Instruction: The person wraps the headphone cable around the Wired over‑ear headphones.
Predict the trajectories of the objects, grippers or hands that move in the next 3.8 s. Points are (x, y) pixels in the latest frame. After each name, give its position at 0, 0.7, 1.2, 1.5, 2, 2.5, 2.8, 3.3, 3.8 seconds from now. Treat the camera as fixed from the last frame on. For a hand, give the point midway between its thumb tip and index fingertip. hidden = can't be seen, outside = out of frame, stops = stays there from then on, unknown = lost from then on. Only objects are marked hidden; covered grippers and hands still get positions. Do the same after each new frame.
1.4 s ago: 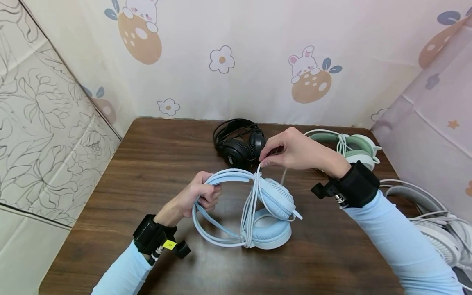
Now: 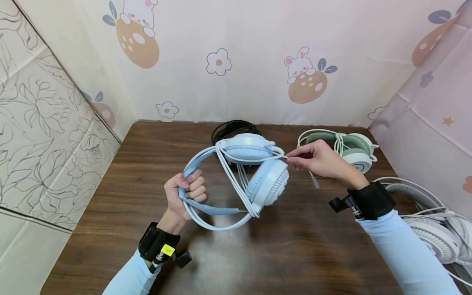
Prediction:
light blue wired over-ear headphones: (237, 179) (232, 171) (232, 169) (235, 176) (242, 190) (242, 196) (242, 196) (279, 206) (291, 188)
left hand: (194, 185) (188, 183) (189, 182) (194, 184) (203, 194) (205, 198) (206, 198) (261, 215) (226, 212)
right hand: (297, 162) (292, 187) (282, 211) (280, 217) (271, 224) (262, 214) (258, 221) (309, 232) (321, 191)

